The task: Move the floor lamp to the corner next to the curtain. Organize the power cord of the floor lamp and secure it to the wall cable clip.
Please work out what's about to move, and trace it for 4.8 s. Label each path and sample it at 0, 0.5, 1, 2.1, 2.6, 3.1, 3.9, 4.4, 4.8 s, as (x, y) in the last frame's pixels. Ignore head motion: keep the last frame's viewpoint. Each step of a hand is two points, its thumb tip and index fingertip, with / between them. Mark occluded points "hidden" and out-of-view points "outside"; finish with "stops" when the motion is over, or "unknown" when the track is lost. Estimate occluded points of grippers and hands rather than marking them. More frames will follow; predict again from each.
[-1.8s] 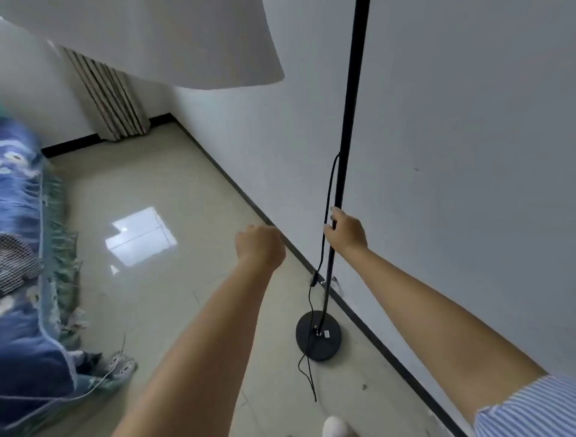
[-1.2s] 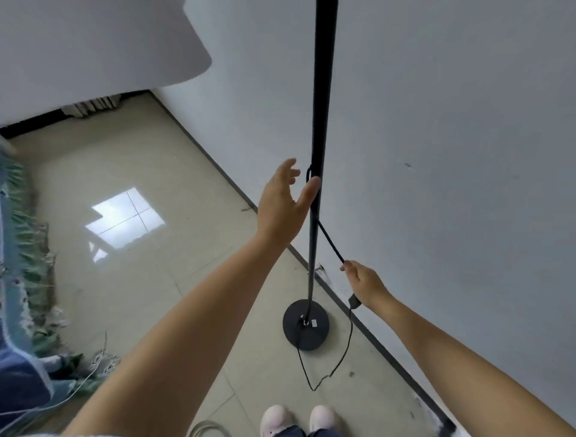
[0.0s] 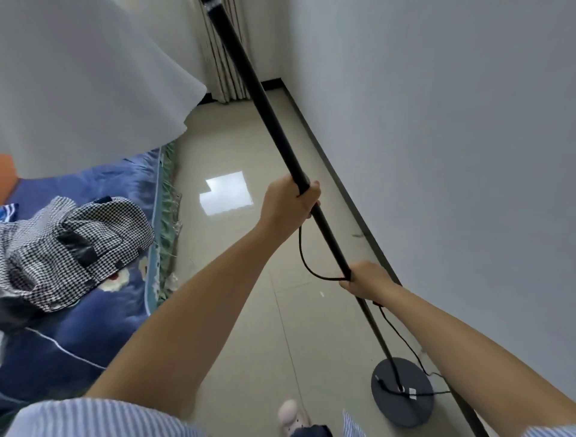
black floor lamp with white shade: (298, 178) (189, 28) outside outside outside outside outside stops
black power cord with inline switch: (373, 302) (270, 149) (231, 62) (230, 0) outside outside outside outside outside
left hand: (310, 181)/(309, 195) (200, 38)/(197, 36) outside outside outside outside outside outside outside
right hand: (341, 281)/(351, 284) (249, 143)/(252, 141) (218, 63)/(221, 59) (225, 4)/outside outside outside outside outside outside

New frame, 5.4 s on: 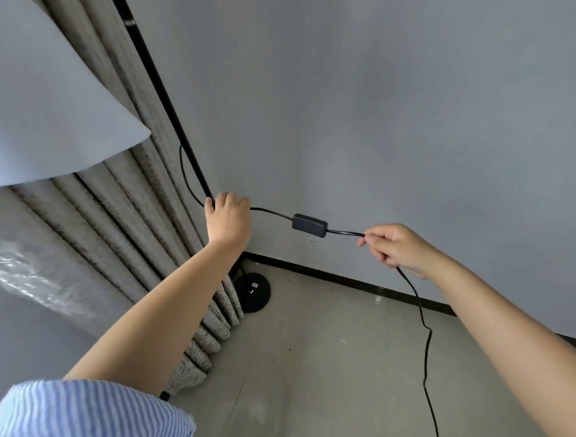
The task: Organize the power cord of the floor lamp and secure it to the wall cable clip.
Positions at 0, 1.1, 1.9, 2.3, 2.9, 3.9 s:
black power cord with inline switch: (310, 225) (289, 206) (277, 222) (278, 215) (278, 215) (311, 232)
left hand: (236, 214)/(241, 205) (272, 202)/(278, 199) (263, 220)/(266, 220) (267, 214)/(268, 221) (263, 216)/(267, 220) (310, 231)/(310, 227)
right hand: (365, 235)/(359, 247) (309, 215)/(313, 222) (287, 224)/(287, 226) (283, 212)/(285, 212) (290, 215)/(291, 217) (323, 239)/(321, 243)

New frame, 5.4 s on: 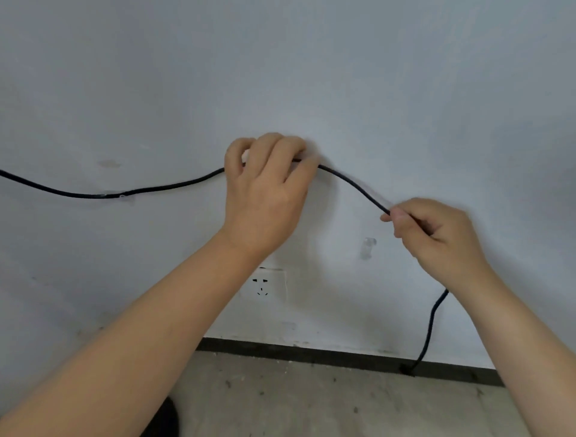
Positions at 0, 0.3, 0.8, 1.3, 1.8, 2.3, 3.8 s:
black power cord with inline switch: (322, 168) (315, 174) (323, 183) (329, 193) (364, 250) (342, 277) (332, 292)
left hand: (281, 167)/(303, 160) (354, 225)/(357, 222) (356, 230)/(365, 240) (349, 246)/(367, 246) (300, 320)/(307, 311) (283, 367)/(283, 381) (264, 341)/(268, 334)
right hand: (389, 209)/(376, 230) (386, 267)/(385, 284) (389, 270)/(379, 287) (390, 291)/(380, 294) (350, 297)/(340, 308) (328, 287)/(319, 301) (294, 318)/(292, 336)

